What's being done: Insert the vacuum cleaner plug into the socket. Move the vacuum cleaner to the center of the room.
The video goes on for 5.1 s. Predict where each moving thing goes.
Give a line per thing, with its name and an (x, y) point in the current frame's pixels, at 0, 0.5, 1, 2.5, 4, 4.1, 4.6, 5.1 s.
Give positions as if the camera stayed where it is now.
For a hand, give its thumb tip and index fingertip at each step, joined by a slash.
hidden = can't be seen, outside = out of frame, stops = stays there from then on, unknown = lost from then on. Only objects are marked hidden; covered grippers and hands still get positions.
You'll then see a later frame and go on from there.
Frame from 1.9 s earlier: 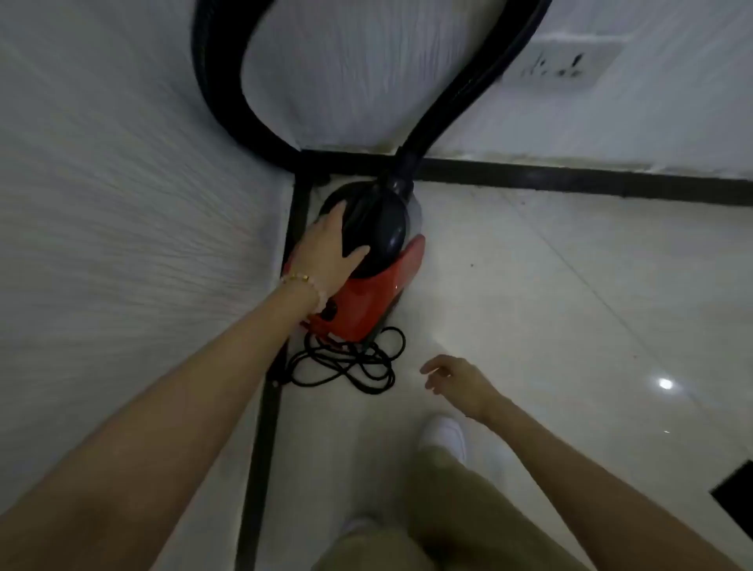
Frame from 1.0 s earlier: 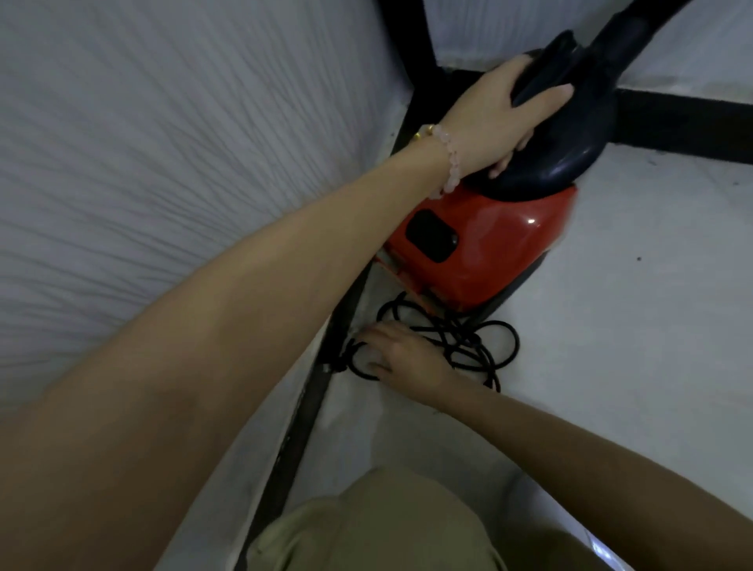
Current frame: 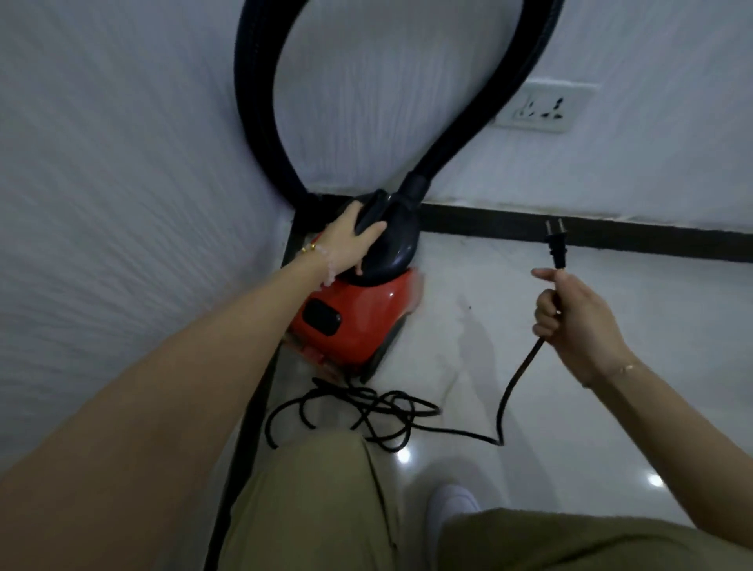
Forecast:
red and black vacuum cleaner: (359, 286) (368, 286) (370, 283) (372, 276) (366, 277) stops
black power plug with cord: (557, 245) (580, 139) (560, 131) (550, 129) (554, 115) (567, 103) stops
black ribbed vacuum hose: (518, 65) (518, 65) (518, 65) (518, 65) (518, 65) (518, 65) outside outside
left hand: (384, 221)/(376, 221) (397, 207)/(383, 201) (388, 206)/(371, 215) (390, 205)/(374, 213) (392, 202)/(374, 207) (394, 203)/(376, 211) (393, 209)/(374, 221) (416, 253)/(410, 270)
right hand: (552, 274)/(527, 277) (577, 161)/(563, 161) (552, 151)/(548, 149) (545, 133)/(542, 132) (541, 121)/(555, 109) (522, 62)/(561, 11) (358, 5)/outside outside

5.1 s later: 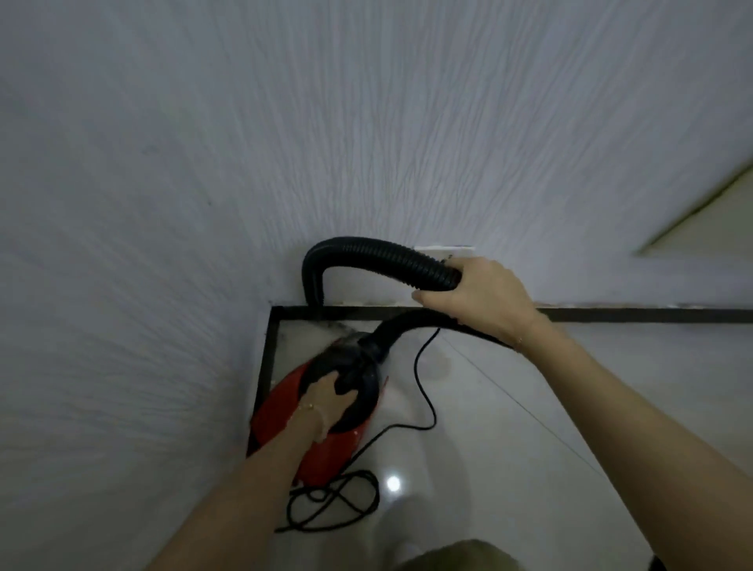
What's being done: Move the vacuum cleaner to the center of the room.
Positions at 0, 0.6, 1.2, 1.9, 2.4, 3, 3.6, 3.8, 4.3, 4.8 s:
red and black vacuum cleaner: (320, 410) outside hidden outside outside outside outside outside outside outside

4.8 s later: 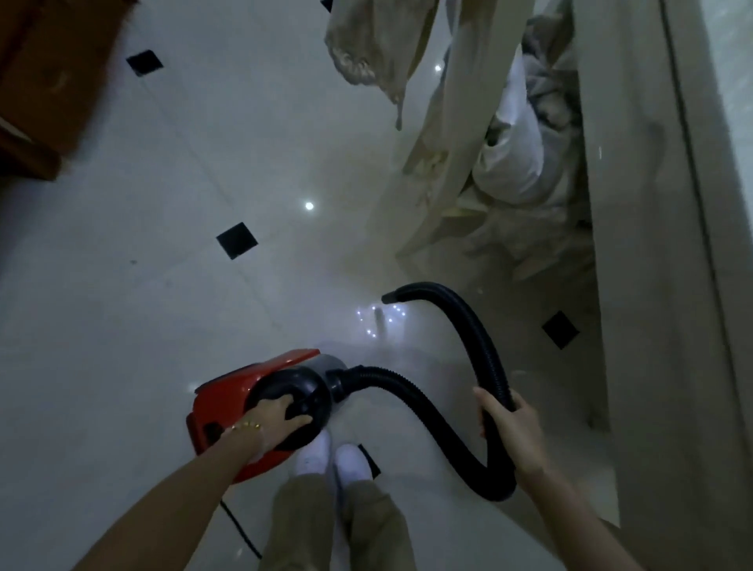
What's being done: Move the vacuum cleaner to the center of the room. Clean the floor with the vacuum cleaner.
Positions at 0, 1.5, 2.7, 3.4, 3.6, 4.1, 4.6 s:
red and black vacuum cleaner: (265, 410) (323, 375) stops
black ribbed vacuum hose: (492, 383) (407, 380) (405, 380) (413, 397) (417, 405) (441, 409) (453, 397)
left hand: (310, 417)/(290, 397) (301, 394)/(285, 378) (312, 381)/(308, 369) (427, 358)/(410, 343) (434, 365)/(423, 344) (464, 382)/(457, 363) (467, 373)/(459, 360)
right hand: (473, 392)/(482, 409) (395, 396)/(402, 401) (391, 392)/(396, 398) (404, 423)/(406, 424) (405, 438)/(408, 442) (428, 422)/(425, 425) (443, 400)/(442, 409)

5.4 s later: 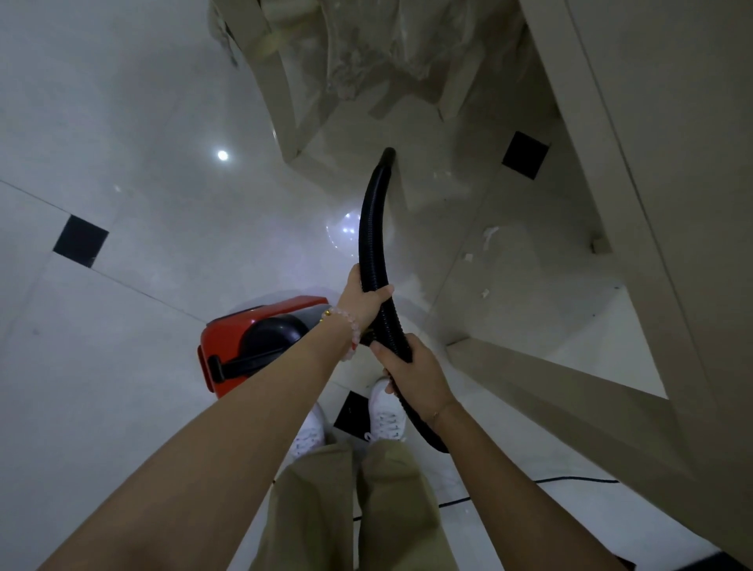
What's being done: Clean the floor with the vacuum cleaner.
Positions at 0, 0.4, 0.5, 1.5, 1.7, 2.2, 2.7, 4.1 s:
black ribbed vacuum hose: (386, 324) (395, 343) (397, 345) (406, 341) (399, 355) (397, 397) (391, 426) (399, 433)
left hand: (392, 285)/(375, 264) (408, 308)/(402, 291) (411, 311)/(405, 294) (422, 307)/(413, 287) (417, 321)/(409, 298) (415, 366)/(411, 337) (418, 401)/(418, 365) (420, 400)/(418, 375)
right hand: (371, 340)/(378, 349) (381, 363)/(384, 370) (384, 365)/(388, 374) (389, 356)/(391, 368) (382, 375)/(385, 380) (378, 425)/(380, 417) (369, 451)/(369, 453) (380, 463)/(373, 459)

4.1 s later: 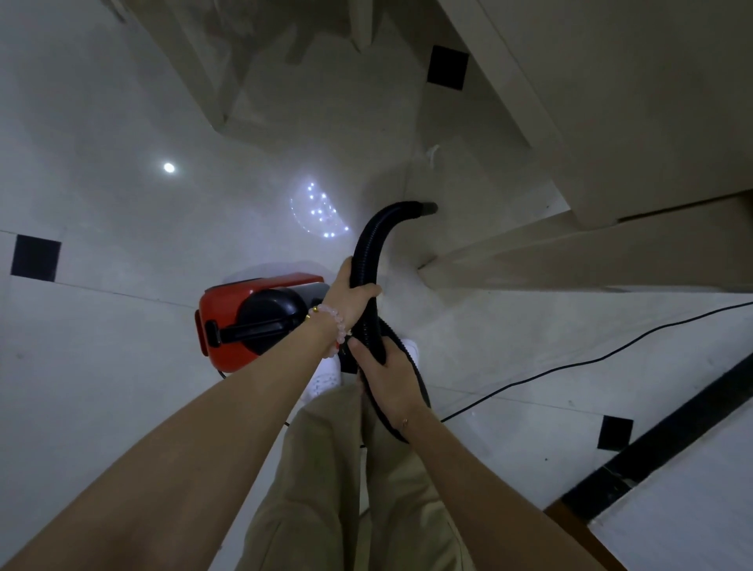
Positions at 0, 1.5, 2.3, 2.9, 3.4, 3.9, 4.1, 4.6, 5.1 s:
black ribbed vacuum hose: (366, 318) (364, 281) (362, 247) (326, 218) (357, 205) (340, 260) (342, 261) (354, 270) (356, 282)
left hand: (380, 287)/(375, 269) (374, 255)/(370, 242) (374, 221)/(353, 202) (331, 197)/(310, 178) (364, 186)/(350, 161) (344, 238)/(334, 212) (347, 240)/(343, 221) (363, 246)/(361, 229) (372, 254)/(373, 240)
right hand: (349, 335)/(349, 348) (350, 293)/(353, 311) (348, 259)/(355, 274) (314, 225)/(326, 236) (341, 207)/(343, 228) (321, 271)/(331, 287) (322, 271)/(332, 288) (334, 280)/(338, 296) (336, 281)/(330, 299)

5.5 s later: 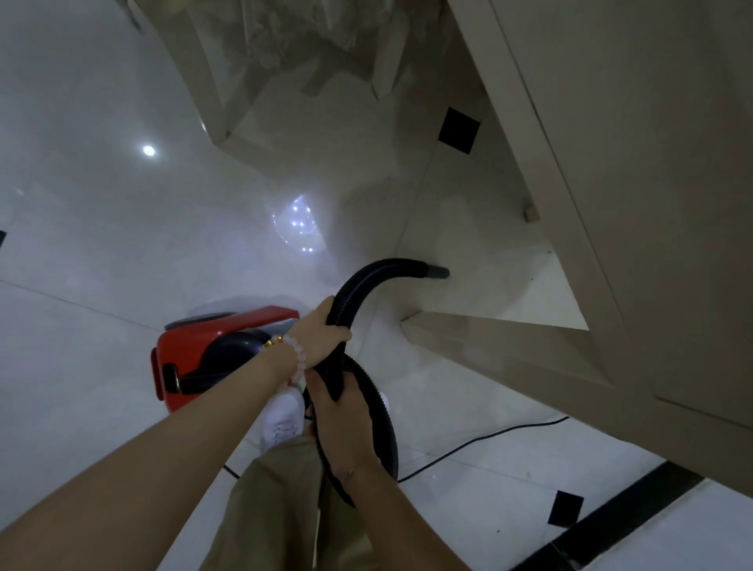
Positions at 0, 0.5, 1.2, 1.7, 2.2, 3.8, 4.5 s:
black ribbed vacuum hose: (331, 363) (339, 368) (347, 361) (380, 303) (369, 249) (390, 262) (353, 263)
left hand: (349, 334)/(348, 323) (356, 338)/(358, 342) (366, 338)/(365, 323) (397, 275)/(384, 253) (379, 224)/(367, 204) (396, 240)/(385, 220) (353, 246)/(344, 228)
right hand: (308, 366)/(307, 379) (318, 375)/(314, 382) (328, 371)/(324, 383) (363, 308)/(363, 320) (356, 250)/(356, 262) (376, 264)/(373, 278) (341, 268)/(344, 282)

